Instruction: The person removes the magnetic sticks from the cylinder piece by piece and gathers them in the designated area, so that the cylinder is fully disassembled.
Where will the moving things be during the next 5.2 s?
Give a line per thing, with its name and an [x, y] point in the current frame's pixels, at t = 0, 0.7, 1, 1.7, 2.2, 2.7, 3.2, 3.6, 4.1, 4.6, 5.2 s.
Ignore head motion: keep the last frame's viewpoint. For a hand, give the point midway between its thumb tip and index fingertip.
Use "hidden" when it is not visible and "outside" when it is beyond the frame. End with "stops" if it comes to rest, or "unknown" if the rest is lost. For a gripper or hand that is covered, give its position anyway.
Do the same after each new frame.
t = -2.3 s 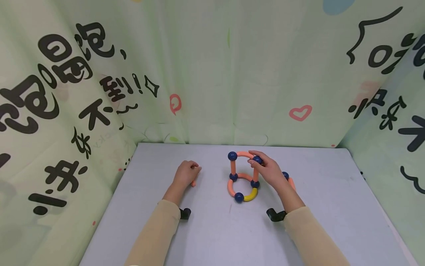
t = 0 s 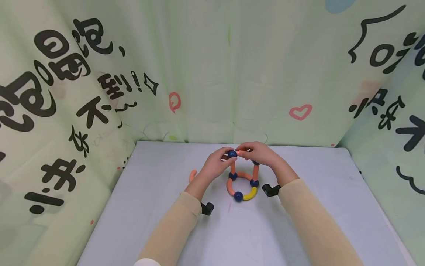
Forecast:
right hand: [241, 152] [242, 153] [242, 153] [244, 150] [249, 152] [250, 155] [253, 158] stops

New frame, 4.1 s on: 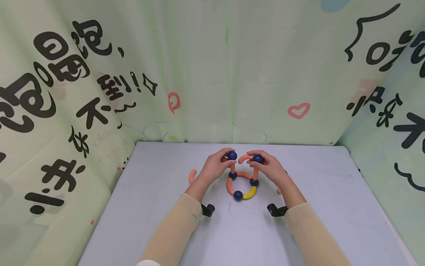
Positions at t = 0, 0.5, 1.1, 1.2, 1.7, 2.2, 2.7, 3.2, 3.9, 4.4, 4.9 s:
dark blue magnetic ball: [232, 156] [232, 155] [227, 153] [223, 152] [205, 158] [199, 165] stops
left hand: [240, 155] [241, 154] [235, 151] [231, 150] [213, 157] [208, 163] [207, 164] [207, 163] [215, 158] [236, 165] [240, 169]

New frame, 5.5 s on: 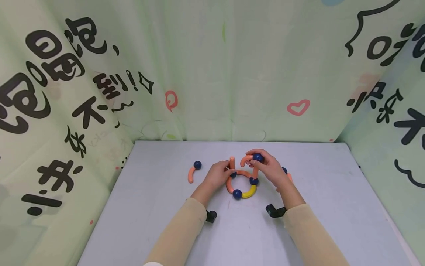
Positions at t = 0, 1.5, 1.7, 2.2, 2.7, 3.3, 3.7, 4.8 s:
straight pink magnetic stick: [232, 164] [214, 167] [210, 170] [202, 173] stops
left hand: [240, 168] [221, 174] [217, 174] [208, 175] [208, 174] [209, 175] [211, 170] [250, 160]

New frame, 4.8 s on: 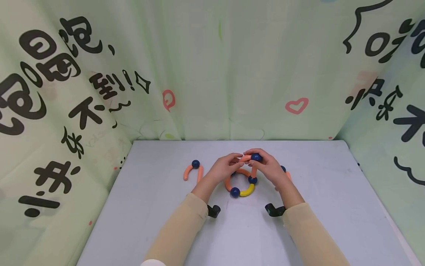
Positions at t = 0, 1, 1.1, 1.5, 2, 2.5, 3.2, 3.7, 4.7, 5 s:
curved pink magnetic stick: [244, 158] [245, 158] [244, 157] [243, 158] [238, 158] [221, 160] [183, 167] [183, 167] stops
left hand: [249, 159] [249, 161] [249, 161] [249, 160] [244, 159] [227, 161] [190, 164] [189, 166] [196, 157] [217, 157]

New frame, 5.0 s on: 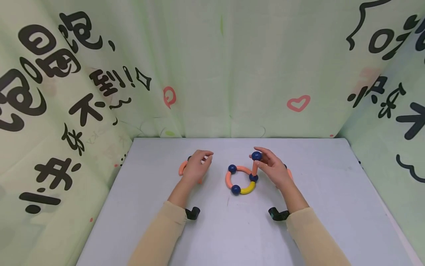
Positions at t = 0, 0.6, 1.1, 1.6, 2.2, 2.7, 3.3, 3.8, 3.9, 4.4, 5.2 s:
dark blue magnetic ball: [256, 156] [256, 157] [255, 158] [255, 158] [256, 158] [262, 158] [285, 162] [297, 167] [297, 168] stops
left hand: [218, 155] [251, 165] [260, 167] [260, 168] [259, 167] [262, 169] [261, 169] [262, 168] [262, 168] [261, 170] [260, 172]
right hand: [258, 154] [258, 155] [258, 156] [257, 157] [258, 157] [265, 156] [288, 159] [300, 164] [300, 165] [298, 166] [279, 161]

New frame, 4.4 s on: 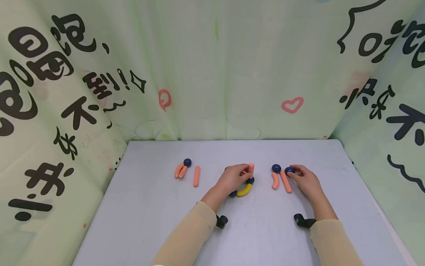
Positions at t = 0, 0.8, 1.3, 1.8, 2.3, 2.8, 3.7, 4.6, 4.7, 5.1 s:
straight pink magnetic stick: [251, 170] [251, 170] [250, 169] [251, 170] [252, 170] [254, 170] [280, 168] [297, 180] stops
left hand: [257, 171] [256, 174] [256, 176] [255, 178] [255, 177] [256, 177] [255, 177] [251, 177] [248, 176] [238, 185]
right hand: [293, 167] [275, 162] [251, 165] [253, 168] [255, 167] [257, 168] [282, 163] [301, 171] stops

